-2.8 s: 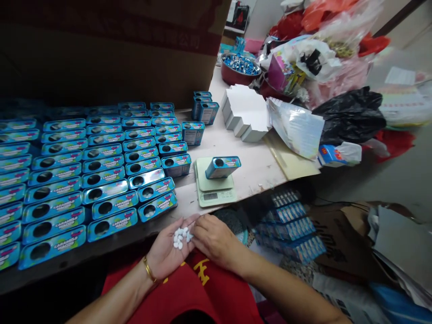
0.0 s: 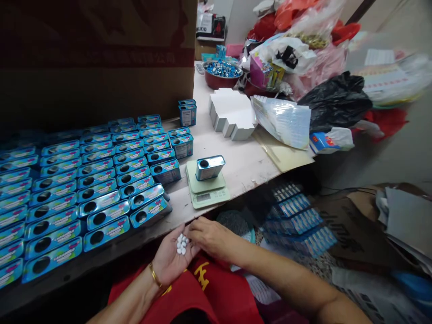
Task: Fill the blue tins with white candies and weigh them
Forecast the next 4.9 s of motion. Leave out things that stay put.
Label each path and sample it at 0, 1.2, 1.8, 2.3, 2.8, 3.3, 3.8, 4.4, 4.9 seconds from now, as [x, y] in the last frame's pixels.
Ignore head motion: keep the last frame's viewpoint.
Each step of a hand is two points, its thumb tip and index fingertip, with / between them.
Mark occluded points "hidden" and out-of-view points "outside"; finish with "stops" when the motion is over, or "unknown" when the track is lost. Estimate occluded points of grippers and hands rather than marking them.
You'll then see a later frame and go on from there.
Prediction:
blue candy tin: [210, 167] [210, 167] [209, 168] [204, 188] [208, 187] [209, 169] stops
handful of white candies: [182, 244] [185, 244] [180, 225] [184, 209] [186, 210] [183, 222] [186, 247] [187, 256] [187, 255]
left hand: [188, 225]/[191, 225] [191, 229]/[196, 230] [184, 210]/[190, 207] [183, 193]/[186, 191] [186, 194]/[189, 192] [187, 210]/[190, 203] [197, 237]/[202, 223] [200, 249]/[208, 234] [198, 247]/[206, 232]
right hand: [193, 244]/[187, 240] [225, 187]/[223, 178] [214, 172]/[215, 158] [220, 186]/[207, 176] [221, 190]/[208, 182] [214, 173]/[215, 161] [201, 243]/[193, 235] [201, 250]/[202, 249] [201, 250]/[198, 248]

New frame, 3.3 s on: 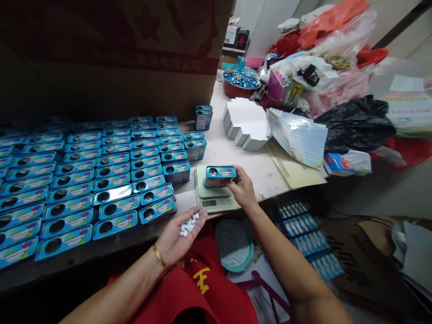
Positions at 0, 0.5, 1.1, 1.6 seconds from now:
handful of white candies: [189, 225] [190, 250] [190, 260] [189, 259]
left hand: [194, 213]/[198, 206] [201, 242]/[207, 228] [203, 255]/[212, 240] [201, 253]/[210, 239]
right hand: [224, 180]/[227, 168] [205, 249]/[198, 240] [203, 256]/[204, 255] [203, 256]/[200, 254]

